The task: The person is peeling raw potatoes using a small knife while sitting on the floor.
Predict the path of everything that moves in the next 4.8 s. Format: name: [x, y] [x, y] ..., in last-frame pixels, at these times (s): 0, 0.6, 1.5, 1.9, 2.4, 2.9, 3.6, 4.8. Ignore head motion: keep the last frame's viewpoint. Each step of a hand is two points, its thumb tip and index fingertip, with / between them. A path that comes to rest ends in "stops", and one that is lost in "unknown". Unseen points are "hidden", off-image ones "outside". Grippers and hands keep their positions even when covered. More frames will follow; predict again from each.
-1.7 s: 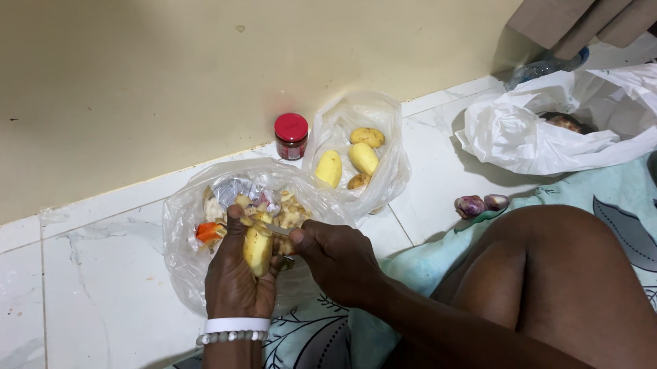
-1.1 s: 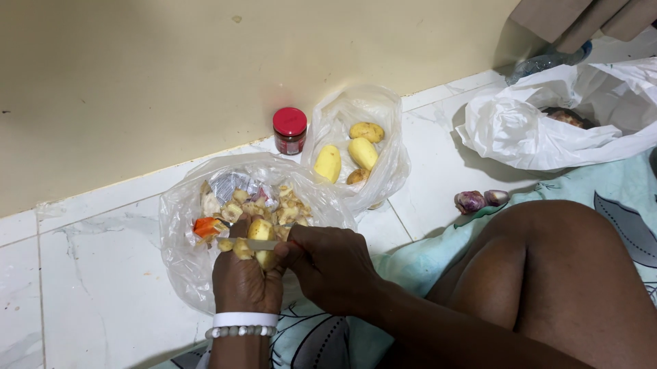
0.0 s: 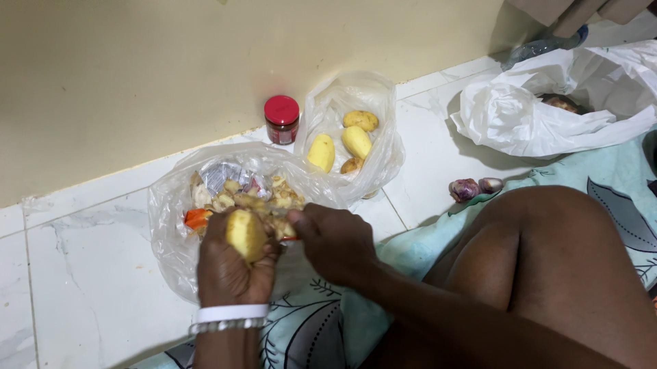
partly peeled potato: [245, 235] [229, 236] [237, 231] [240, 228] [242, 229] [245, 230] [242, 228] [246, 237]
small red-handled knife: [277, 213] [270, 215] [250, 250] [248, 247] [251, 244] [252, 245] [251, 242] [272, 223]
left hand: [229, 208]/[242, 205] [193, 219]/[214, 196] [202, 224]/[240, 203] [201, 218]/[240, 206] [200, 220]/[240, 207] [214, 225]/[243, 212] [206, 217]/[231, 204] [219, 222]/[243, 209]
right hand: [293, 214]/[306, 235] [283, 216]/[297, 237] [269, 254]/[285, 253] [266, 250]/[283, 254] [269, 248]/[284, 251] [270, 251]/[290, 255] [269, 245]/[288, 255] [286, 225]/[300, 241]

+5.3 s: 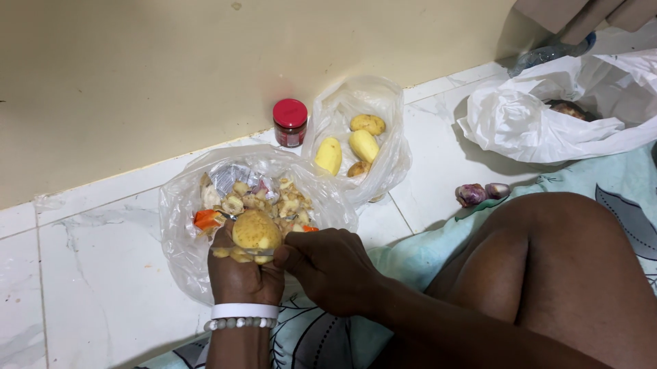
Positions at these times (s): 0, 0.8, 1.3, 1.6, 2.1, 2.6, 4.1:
small red-handled knife: [266, 252] [266, 245] [263, 251] [288, 222] [265, 246] [265, 244] [270, 230]
left hand: [224, 222]/[244, 212] [231, 225]/[249, 213] [233, 224]/[249, 212] [236, 223]/[254, 213] [229, 224]/[248, 211] [240, 224]/[256, 210] [233, 224]/[256, 213]
right hand: [279, 254]/[299, 265] [283, 247]/[294, 260] [279, 251]/[302, 262] [301, 220]/[314, 241] [279, 247]/[299, 258] [280, 247]/[297, 260] [284, 232]/[296, 250]

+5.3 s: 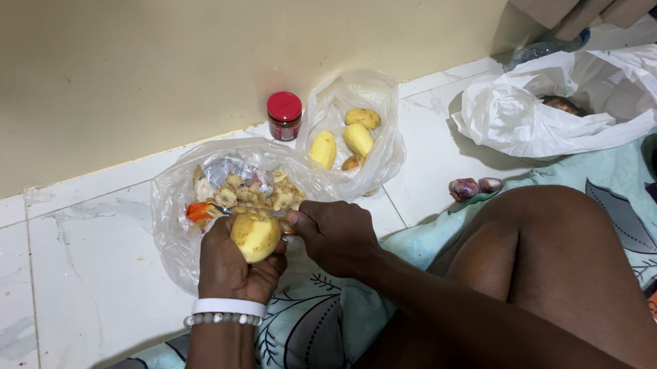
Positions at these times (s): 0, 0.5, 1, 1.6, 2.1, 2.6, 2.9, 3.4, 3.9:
partly peeled potato: [256, 236] [245, 238] [254, 246] [243, 239] [249, 238] [249, 243] [233, 237] [243, 237] [239, 232]
small red-handled knife: [277, 214] [281, 212] [272, 222] [285, 208] [291, 204] [267, 216] [287, 201] [282, 211] [282, 209]
left hand: [236, 214]/[259, 210] [220, 215]/[250, 207] [234, 227]/[263, 220] [219, 214]/[254, 209] [220, 212]/[259, 209] [219, 208]/[256, 207] [206, 209]/[244, 206] [212, 207]/[246, 208] [205, 209]/[238, 201]
right hand: [291, 215]/[305, 232] [295, 211]/[306, 233] [286, 223]/[303, 236] [299, 207]/[309, 228] [300, 204]/[313, 230] [282, 218]/[292, 239] [303, 201]/[315, 229] [295, 211]/[307, 236] [296, 208]/[311, 234]

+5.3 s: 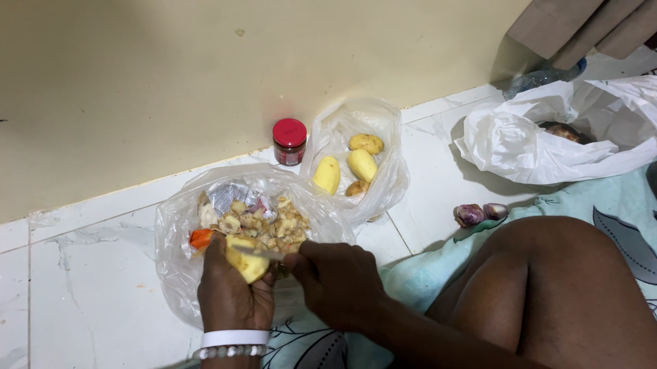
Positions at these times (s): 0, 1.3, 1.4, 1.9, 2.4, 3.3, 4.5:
partly peeled potato: [247, 259] [235, 258] [235, 260] [233, 254] [235, 258] [236, 253] [245, 261]
small red-handled knife: [271, 255] [263, 266] [260, 271] [262, 274] [277, 251] [268, 270] [274, 257]
left hand: [213, 238]/[236, 235] [200, 241]/[232, 233] [200, 243]/[232, 230] [195, 247]/[226, 234] [198, 244]/[232, 235] [189, 242]/[225, 228] [222, 244]/[245, 234]
right hand: [288, 260]/[308, 275] [282, 267]/[302, 282] [280, 273]/[302, 286] [280, 276]/[301, 287] [294, 254]/[310, 276] [286, 271]/[313, 280] [292, 259]/[308, 273]

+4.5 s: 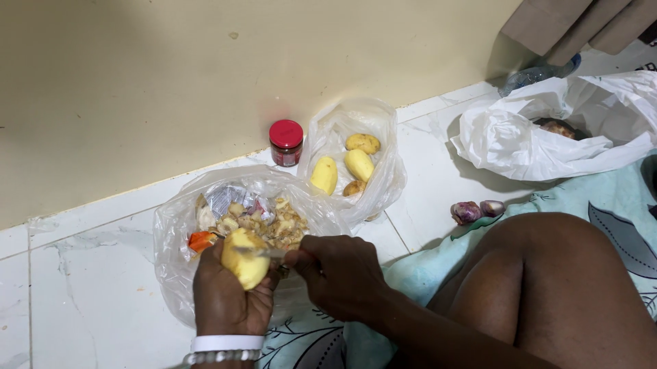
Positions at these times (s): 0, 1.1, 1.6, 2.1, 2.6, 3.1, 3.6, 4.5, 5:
partly peeled potato: [245, 258] [253, 258] [248, 260] [257, 261] [235, 266] [254, 266] [248, 269] [259, 269] [251, 268]
small red-handled knife: [273, 253] [264, 263] [288, 240] [266, 260] [295, 235] [266, 259] [281, 247] [269, 256] [272, 254]
left hand: [222, 242]/[245, 232] [228, 237]/[250, 235] [225, 235]/[248, 234] [240, 243]/[257, 233] [215, 250]/[250, 239] [231, 246]/[256, 243] [227, 248]/[258, 246] [237, 249]/[260, 244] [226, 247]/[258, 242]
right hand: [291, 256]/[307, 269] [279, 264]/[302, 278] [302, 241]/[316, 259] [281, 262]/[300, 273] [309, 236]/[325, 258] [282, 263]/[296, 276] [296, 251]/[309, 266] [284, 262]/[301, 272] [287, 258]/[303, 270]

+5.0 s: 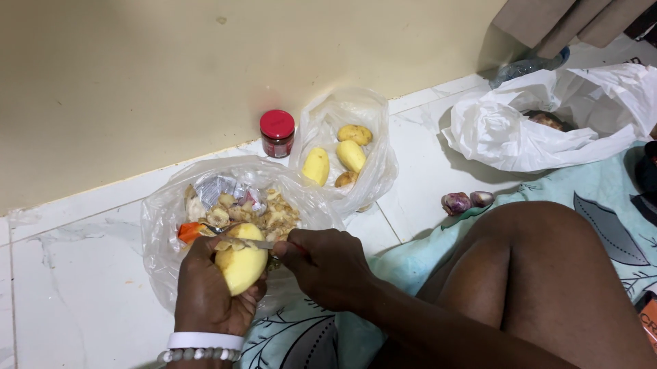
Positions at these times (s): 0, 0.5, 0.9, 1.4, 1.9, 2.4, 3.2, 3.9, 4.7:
partly peeled potato: [241, 259] [243, 260] [234, 266] [233, 255] [243, 247] [245, 249] stops
small red-handled knife: [263, 245] [264, 240] [286, 222] [273, 227] [252, 264] stops
left hand: [215, 238]/[249, 233] [214, 231]/[252, 218] [213, 233]/[253, 227] [201, 232]/[242, 220] [219, 228]/[242, 225] [217, 230]/[245, 225] [224, 234]/[246, 227] [228, 234]/[248, 221] [219, 229]/[248, 225]
right hand: [278, 249]/[294, 261] [278, 246]/[291, 258] [300, 225]/[315, 248] [289, 229]/[304, 252] [270, 266]/[291, 274] [271, 265]/[289, 276] [271, 261]/[280, 280] [269, 260]/[290, 276] [268, 264]/[283, 279]

